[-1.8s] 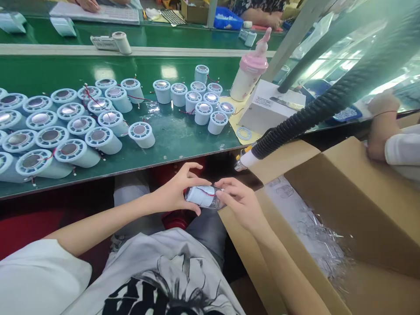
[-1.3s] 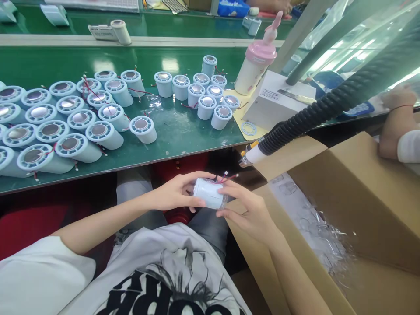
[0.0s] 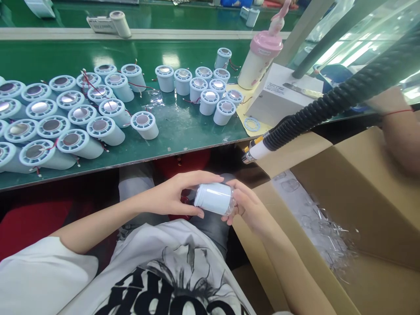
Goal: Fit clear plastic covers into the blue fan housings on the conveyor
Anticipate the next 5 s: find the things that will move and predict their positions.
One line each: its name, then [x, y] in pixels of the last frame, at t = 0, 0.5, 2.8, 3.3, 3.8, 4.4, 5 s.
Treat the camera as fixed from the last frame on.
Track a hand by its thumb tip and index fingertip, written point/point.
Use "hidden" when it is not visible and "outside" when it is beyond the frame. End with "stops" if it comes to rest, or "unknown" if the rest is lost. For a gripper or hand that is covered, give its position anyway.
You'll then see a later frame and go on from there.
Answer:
light blue fan housing: [213, 199] [225, 179] hidden [217, 37] stops
clear plastic cover: [224, 201] [230, 185] hidden [221, 43] stops
light blue fan housing: [209, 101] [209, 101] [209, 101] [203, 97] [179, 121] [198, 190] [202, 191]
clear plastic cover: hidden hidden hidden hidden [287, 185] [223, 180] [220, 183]
left hand: [203, 218]/[223, 179] [218, 190]/[230, 157] unknown
right hand: [230, 187]/[223, 190] [238, 171]/[222, 180] unknown

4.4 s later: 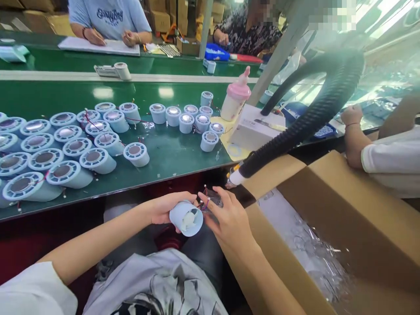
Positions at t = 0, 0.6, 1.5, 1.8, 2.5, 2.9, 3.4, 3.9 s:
light blue fan housing: [187, 218] [191, 218] [200, 214] [201, 218] [202, 222] [203, 224] [204, 224] [202, 218]
clear plastic cover: [211, 206] [210, 208] [209, 216] [211, 220] [211, 224] [213, 226] [213, 227] [210, 220]
left hand: [198, 198]/[198, 212] [204, 214]/[202, 215] [198, 225]/[208, 198] [196, 240]/[212, 199] [193, 245]/[211, 203] [193, 245]/[211, 205] [193, 246]/[212, 206] [198, 233]/[208, 200]
right hand: [209, 209]/[200, 194] [213, 218]/[204, 214] [211, 232]/[209, 214] [214, 235]/[213, 211] [216, 222]/[214, 210] [219, 212]/[213, 216] [217, 203]/[204, 233] [209, 245]/[213, 210]

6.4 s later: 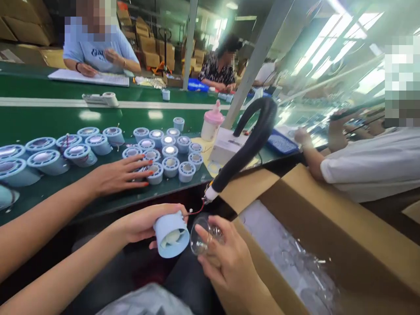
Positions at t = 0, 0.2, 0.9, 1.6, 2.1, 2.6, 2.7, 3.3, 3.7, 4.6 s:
light blue fan housing: [172, 234] [171, 256] [182, 239] [188, 244] [186, 246] [184, 250] [184, 251] [183, 256] [185, 258] [184, 248]
clear plastic cover: [207, 238] [199, 234] [197, 239] [197, 245] [196, 247] [194, 251] [193, 252] [194, 257] [196, 260] [192, 251]
left hand: [183, 205]/[187, 222] [187, 239]/[189, 248] [187, 263]/[193, 226] [186, 263]/[199, 228] [182, 260]/[194, 228] [176, 277]/[194, 229] [175, 278]/[193, 230] [173, 287]/[194, 234] [171, 290]/[194, 236] [178, 267]/[189, 229]
right hand: [203, 252]/[194, 225] [196, 246]/[185, 223] [191, 246]/[191, 252] [202, 237]/[204, 248] [197, 265]/[196, 232] [194, 272]/[194, 240] [194, 272]/[194, 239] [195, 259]/[195, 241] [199, 245]/[197, 250] [199, 260]/[194, 242]

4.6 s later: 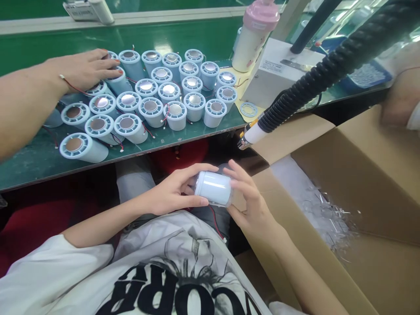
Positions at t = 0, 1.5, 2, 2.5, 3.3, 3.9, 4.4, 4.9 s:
light blue fan housing: [213, 188] [185, 32] [188, 18] [204, 25] stops
clear plastic cover: [222, 191] [186, 37] [189, 24] [204, 30] stops
light blue fan housing: hidden hidden hidden [198, 162] [198, 189] [209, 182] [209, 183] [210, 187]
clear plastic cover: hidden hidden hidden [263, 188] [221, 181] [219, 183] [218, 185] [220, 189]
left hand: [209, 203]/[219, 171] [196, 28]/[189, 26] outside [193, 140]/[206, 155] [208, 179]/[209, 182] [210, 200]/[217, 169] [209, 194]/[215, 166] [205, 208]/[218, 170]

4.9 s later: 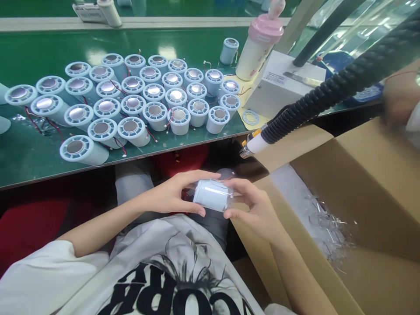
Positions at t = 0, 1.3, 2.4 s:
left hand: [206, 215]/[220, 177] [202, 217]/[222, 181] [200, 222]/[221, 176]
right hand: [222, 211]/[224, 186] [228, 175]/[217, 211] [220, 215]/[218, 198]

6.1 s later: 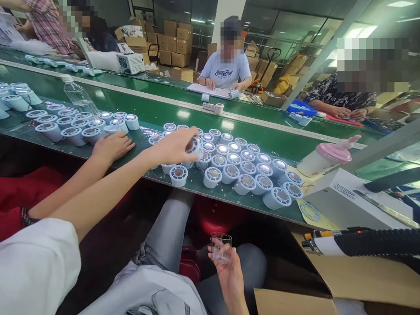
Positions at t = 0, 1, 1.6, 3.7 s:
light blue fan housing: [192, 146] [220, 245] [226, 249] hidden
clear plastic cover: [221, 249] [231, 252] [235, 254] hidden
left hand: [198, 159]/[198, 145] [218, 268]/[231, 234] [218, 270]/[236, 232] [129, 154]/[113, 142]
right hand: [232, 246]/[220, 255] [236, 245]/[241, 265] [230, 277]/[236, 247] [263, 244]/[255, 241]

